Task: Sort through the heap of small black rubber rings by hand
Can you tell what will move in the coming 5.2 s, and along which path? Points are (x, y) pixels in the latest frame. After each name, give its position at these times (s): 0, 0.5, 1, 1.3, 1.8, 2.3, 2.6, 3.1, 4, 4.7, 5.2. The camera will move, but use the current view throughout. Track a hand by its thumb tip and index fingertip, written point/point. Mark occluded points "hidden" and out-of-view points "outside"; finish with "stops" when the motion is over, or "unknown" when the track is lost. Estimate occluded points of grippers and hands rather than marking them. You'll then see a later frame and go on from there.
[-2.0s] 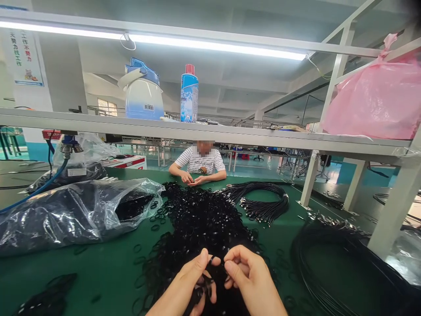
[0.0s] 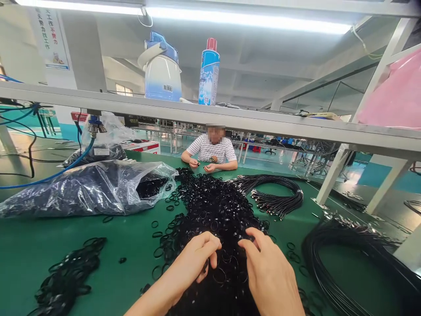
small handful of black rubber rings: (205, 265) hidden hidden hidden hidden hidden (209, 264) (212, 271) (203, 265) (214, 261) (212, 255)
left hand: (220, 239)/(222, 250) (224, 242)/(213, 248) (222, 253)/(224, 252) (224, 250)/(226, 258) (225, 252)/(226, 257) (226, 242)/(218, 250) (226, 234)/(224, 252) (223, 232)/(232, 249) (213, 225)/(223, 236) (232, 243)/(231, 249) (230, 243)/(229, 253)

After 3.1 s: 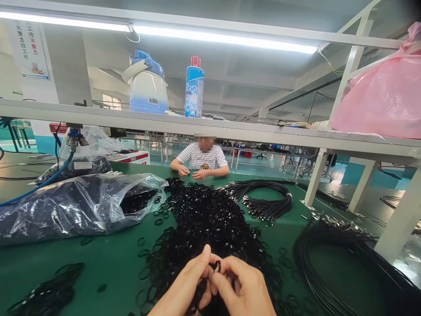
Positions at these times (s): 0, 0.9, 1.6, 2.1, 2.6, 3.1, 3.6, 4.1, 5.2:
small handful of black rubber rings: (201, 290) (192, 284) (203, 279) (202, 271) (202, 271) (201, 270) (201, 269) (204, 262) (209, 264)
black rubber ring: hidden (233, 259) (230, 257) (228, 258) (225, 259) (229, 258) (225, 260) (228, 253) (221, 258)
left hand: (212, 245)/(223, 262) (202, 238)/(213, 250) (221, 257)/(221, 263) (220, 257)/(220, 267) (215, 248)/(214, 264) (200, 237)/(193, 261) (221, 262)/(221, 268) (211, 250)/(215, 256) (219, 261)/(223, 254)
right hand: (216, 278)/(216, 288) (229, 264)/(227, 264) (222, 264)/(225, 261) (221, 261)/(226, 264) (218, 270)/(219, 265) (222, 261)/(223, 264) (224, 266)/(220, 259) (225, 255)/(222, 262) (237, 262)/(223, 257)

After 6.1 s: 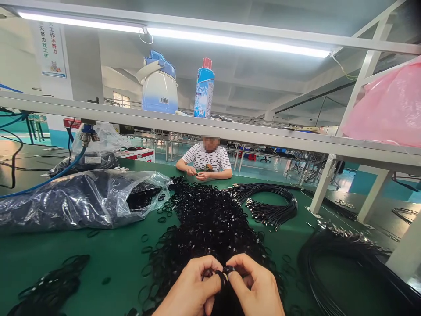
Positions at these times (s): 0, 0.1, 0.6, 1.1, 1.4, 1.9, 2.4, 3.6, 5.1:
small handful of black rubber rings: (212, 276) (211, 275) (208, 273) (211, 273) (205, 265) (206, 265) (203, 264) (211, 271) hidden
black rubber ring: hidden hidden hidden (227, 269) (232, 263) (228, 266) (234, 266) (217, 265) hidden
left hand: (226, 276)/(225, 282) (225, 277)/(225, 282) (219, 273)/(222, 273) (228, 271)/(226, 272) (226, 262)/(222, 272) (222, 258)/(216, 272) (222, 267)/(224, 255) (211, 242)/(224, 242) (211, 262)/(222, 249)
right hand: (231, 270)/(226, 273) (231, 269)/(227, 272) (246, 276)/(229, 270) (232, 278)/(230, 280) (229, 268)/(231, 266) (234, 255)/(234, 269) (238, 264)/(232, 258) (226, 276)/(218, 271) (245, 255)/(238, 256)

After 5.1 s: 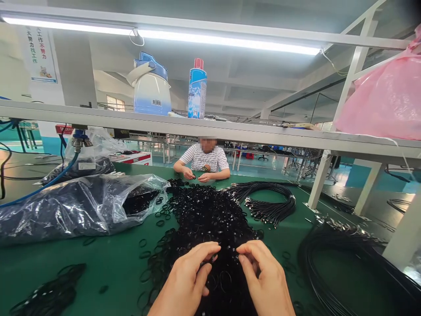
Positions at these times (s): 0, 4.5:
large bunch of black rubber rings: (53, 291) (178, 284)
left hand: (210, 264)/(221, 250) (200, 244)/(204, 252)
right hand: (243, 255)/(237, 256) (226, 256)/(219, 242)

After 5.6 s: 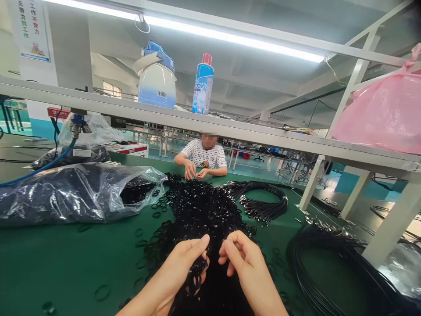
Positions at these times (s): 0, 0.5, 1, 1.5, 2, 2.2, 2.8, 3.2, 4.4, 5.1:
large bunch of black rubber rings: (197, 272) (194, 275) (198, 282) (199, 280) (200, 281) (200, 281) (198, 281) (195, 277) (202, 285) (197, 283)
left hand: (214, 236)/(205, 263) (211, 234)/(205, 260) (216, 240)/(217, 262) (218, 251)/(217, 259) (217, 244)/(213, 260) (218, 245)/(213, 260) (216, 244)/(210, 261) (213, 242)/(207, 257) (222, 259)/(221, 261) (211, 237)/(217, 249)
right hand: (222, 244)/(221, 254) (233, 246)/(229, 248) (219, 261)/(214, 260) (240, 241)/(236, 238) (229, 251)/(225, 251) (238, 250)/(227, 246) (228, 257)/(227, 259) (237, 247)/(234, 251) (227, 260)/(222, 251) (224, 257)/(215, 251)

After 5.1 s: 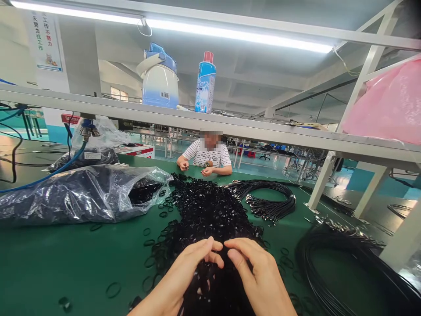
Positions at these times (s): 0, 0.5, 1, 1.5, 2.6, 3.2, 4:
black rubber ring: (227, 258) (225, 257) (222, 255) (219, 259) (217, 257) (220, 263) (221, 262)
left hand: (217, 235)/(223, 248) (228, 254)/(227, 262) (222, 248)/(224, 251) (223, 251)/(221, 251) (218, 255)/(221, 256) (221, 260)/(221, 264) (214, 263)/(226, 260)
right hand: (230, 256)/(221, 249) (232, 256)/(227, 252) (224, 263)/(223, 252) (227, 253)/(224, 252) (223, 259)/(220, 258) (229, 260)/(216, 257) (231, 264)/(225, 260)

